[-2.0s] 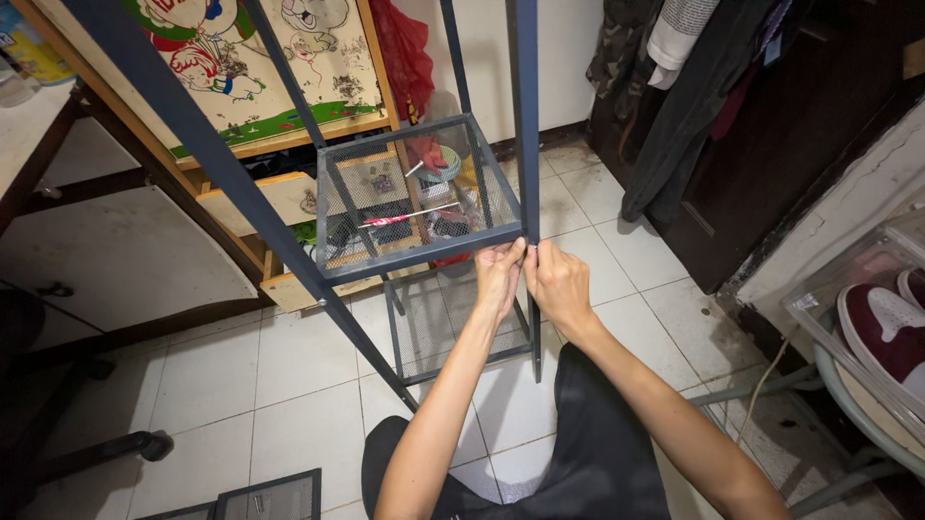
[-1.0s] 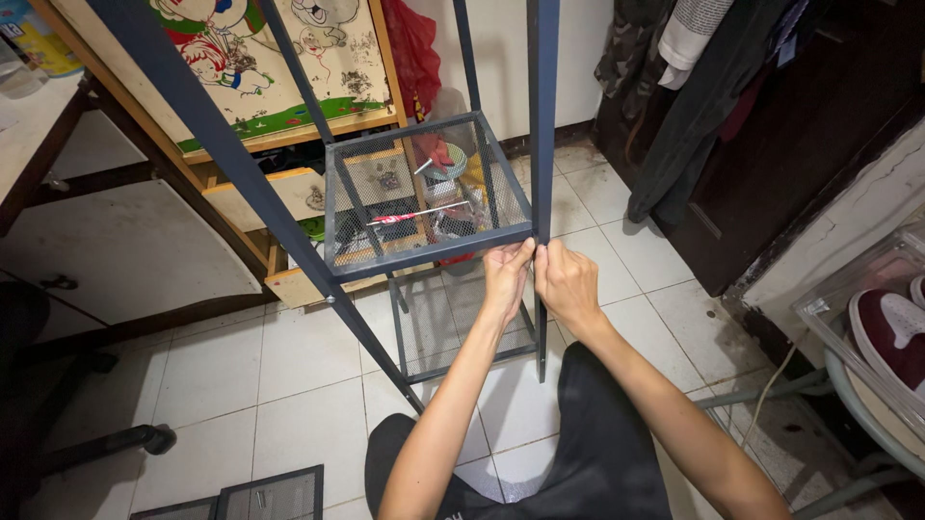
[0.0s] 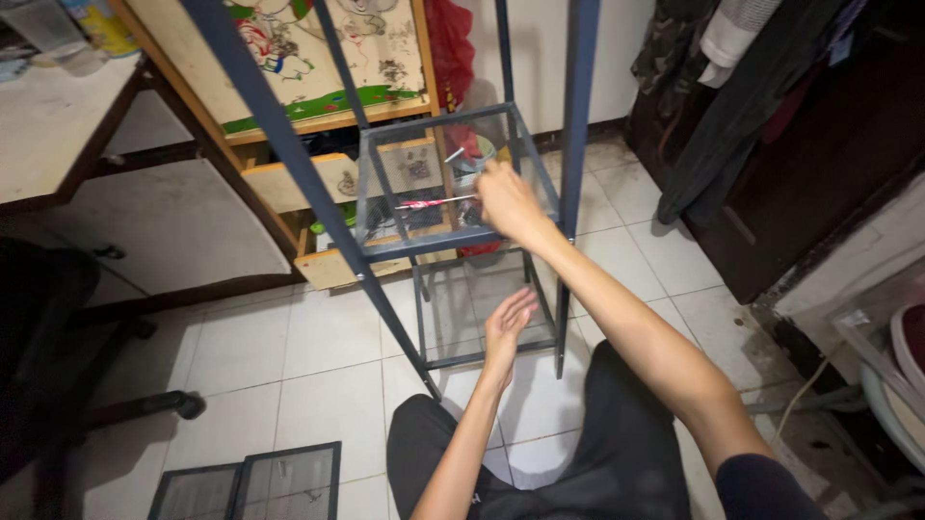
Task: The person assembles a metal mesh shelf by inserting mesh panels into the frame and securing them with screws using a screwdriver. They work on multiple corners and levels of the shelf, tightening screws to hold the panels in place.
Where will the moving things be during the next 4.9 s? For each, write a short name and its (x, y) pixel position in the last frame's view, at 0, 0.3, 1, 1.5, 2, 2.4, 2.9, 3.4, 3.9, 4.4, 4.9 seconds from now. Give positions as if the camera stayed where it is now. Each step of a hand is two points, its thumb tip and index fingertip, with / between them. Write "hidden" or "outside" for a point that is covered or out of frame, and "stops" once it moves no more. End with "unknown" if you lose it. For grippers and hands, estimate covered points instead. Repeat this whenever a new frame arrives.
thin L-shaped screwdriver with red wrap: (441, 201) (446, 207) (608, 321) (596, 304) (595, 302) (596, 294) (603, 299) (598, 304) stops
left hand: (528, 312)/(526, 293) (468, 310)/(473, 293) (575, 289)/(573, 267) (580, 264)/(579, 245) (573, 266)/(578, 247) (572, 262)/(582, 248) (588, 277)/(592, 272) (594, 275)/(588, 279) (586, 282)/(598, 274) (590, 283)/(594, 285) (592, 282)/(595, 286)
right hand: (486, 197)/(479, 186) (494, 232)/(494, 220) (621, 369)/(626, 361) (611, 357)/(612, 339) (615, 361)/(609, 334) (629, 354)/(620, 324) (613, 347)/(618, 335) (616, 347)/(626, 336) (619, 343)/(623, 332) (600, 355)/(611, 345) (611, 344)/(611, 347)

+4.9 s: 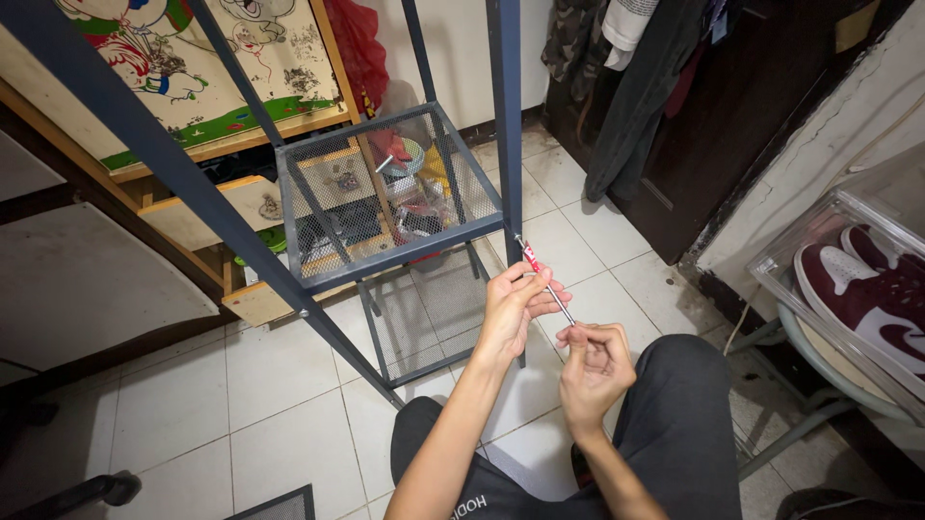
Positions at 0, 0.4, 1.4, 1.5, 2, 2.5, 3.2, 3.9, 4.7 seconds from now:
thin L-shaped screwdriver with red wrap: (551, 290) (528, 289) (318, 363) (317, 364) (319, 366) (311, 366) (304, 370) (298, 374) (295, 370)
left hand: (546, 270)/(548, 273) (526, 280)/(529, 256) (305, 335)/(313, 304) (304, 333)/(314, 304) (308, 339)/(322, 311) (312, 333)/(321, 337) (299, 336)/(317, 328) (304, 342)/(311, 339) (303, 340)/(307, 336)
right hand: (574, 328)/(575, 331) (547, 355)/(545, 347) (344, 447)/(318, 433) (339, 444)/(315, 430) (333, 409)/(332, 391) (353, 429)/(307, 436) (306, 444)/(316, 428) (339, 430)/(281, 446) (299, 451)/(293, 436)

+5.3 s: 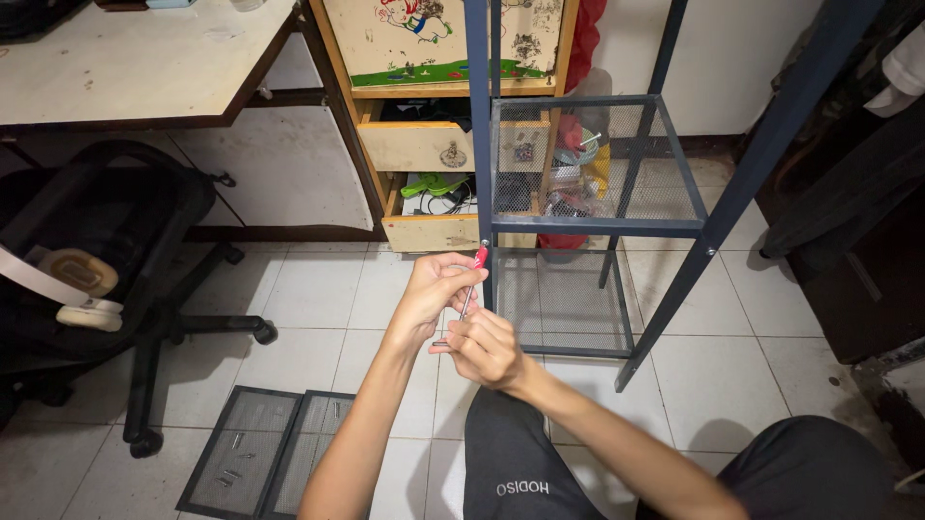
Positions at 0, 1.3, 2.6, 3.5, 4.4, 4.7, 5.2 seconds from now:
dark metal mesh shelf rack: (590, 173) (590, 173) (603, 177) (593, 170) (560, 165) (551, 159) (565, 160)
thin L-shaped screwdriver with red wrap: (468, 298) (504, 311) hidden hidden hidden hidden hidden
left hand: (484, 273)/(481, 272) (469, 258)/(475, 249) (477, 232)/(456, 213) (550, 341)/(519, 312) (441, 255)/(431, 226) (441, 252)/(429, 231) (624, 332)/(600, 306)
right hand: (436, 345)/(455, 340) (502, 357)/(493, 341) (635, 310)/(649, 289) (708, 207)/(708, 212) (605, 298)/(610, 291) (689, 237)/(695, 228) (671, 176)/(679, 164)

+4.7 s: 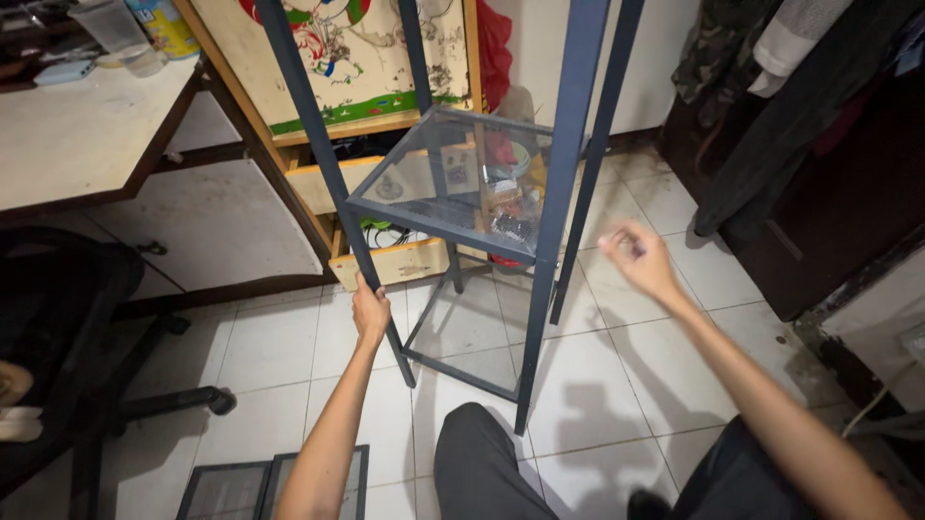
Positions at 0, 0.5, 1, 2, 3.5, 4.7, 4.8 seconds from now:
dark metal mesh shelf rack: (470, 188) (478, 189) (471, 203) (451, 203) (462, 201) stops
thin L-shaped screwdriver with red wrap: hidden hidden hidden (482, 180) hidden (657, 262) (657, 262)
left hand: (381, 292)/(365, 273) (562, 343)/(537, 321) (470, 370)/(437, 341) (404, 365)/(390, 351) (572, 254)/(545, 231) (563, 248)/(549, 224) (564, 243)/(550, 221)
right hand: (600, 245)/(605, 235) (583, 188)/(589, 176) (583, 230)/(589, 220) (414, 209)/(426, 193) (593, 253)/(592, 246) (588, 241)/(588, 236) (588, 239)/(588, 234)

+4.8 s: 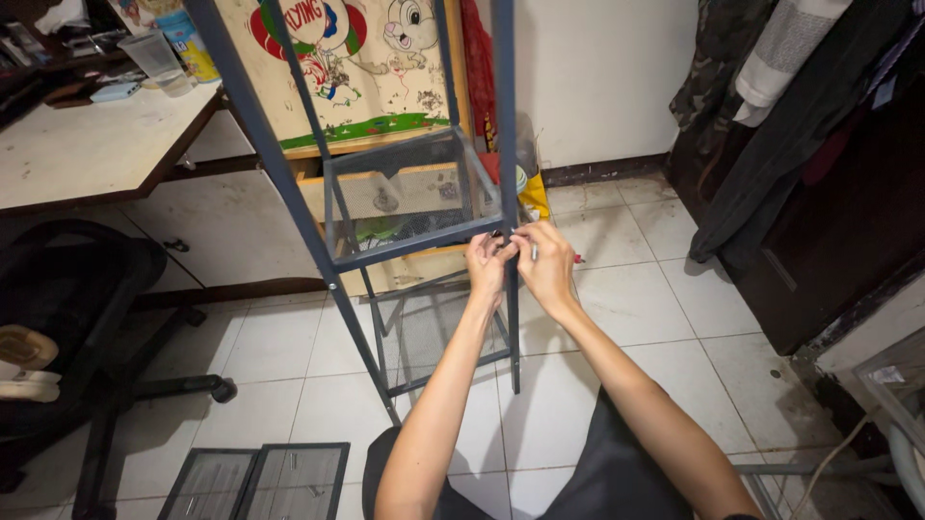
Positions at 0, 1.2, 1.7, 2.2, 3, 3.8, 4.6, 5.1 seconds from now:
left hand: (515, 245)/(503, 224) (515, 246)/(500, 224) (516, 246)/(503, 224) (516, 247)/(502, 225) (485, 228)/(500, 230) (520, 249)/(507, 227) stops

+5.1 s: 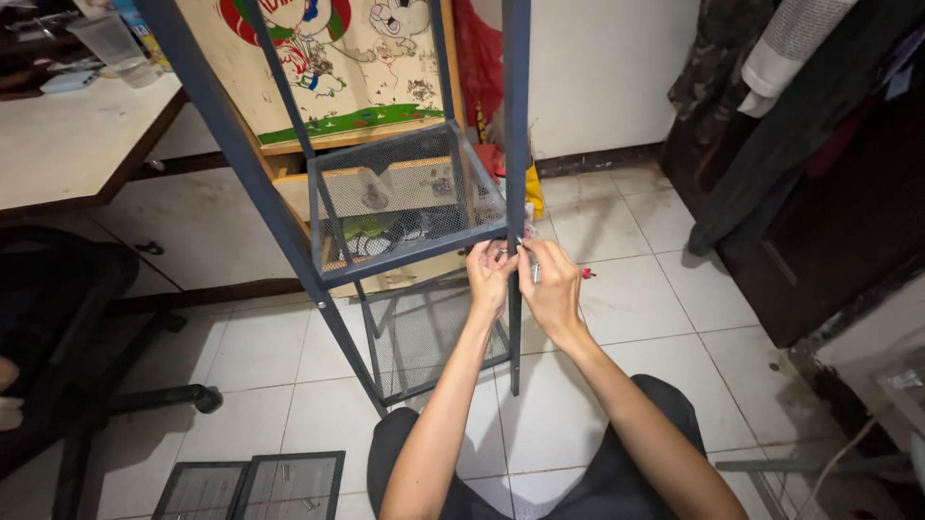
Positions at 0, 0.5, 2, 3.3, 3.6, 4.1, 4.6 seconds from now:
small silver screw: (520, 243) (518, 243) (527, 256) stops
left hand: (517, 257)/(504, 238) (521, 257)/(505, 234) (527, 273)/(512, 250) (526, 271)/(515, 248) (527, 271)/(515, 247) (527, 272)/(514, 248) (511, 265)/(512, 252)
right hand: (523, 255)/(526, 245) (522, 249)/(524, 243) (531, 259)/(529, 264) (531, 261)/(531, 267) (533, 255)/(530, 266) (532, 264)/(535, 257) (532, 265)/(537, 261)

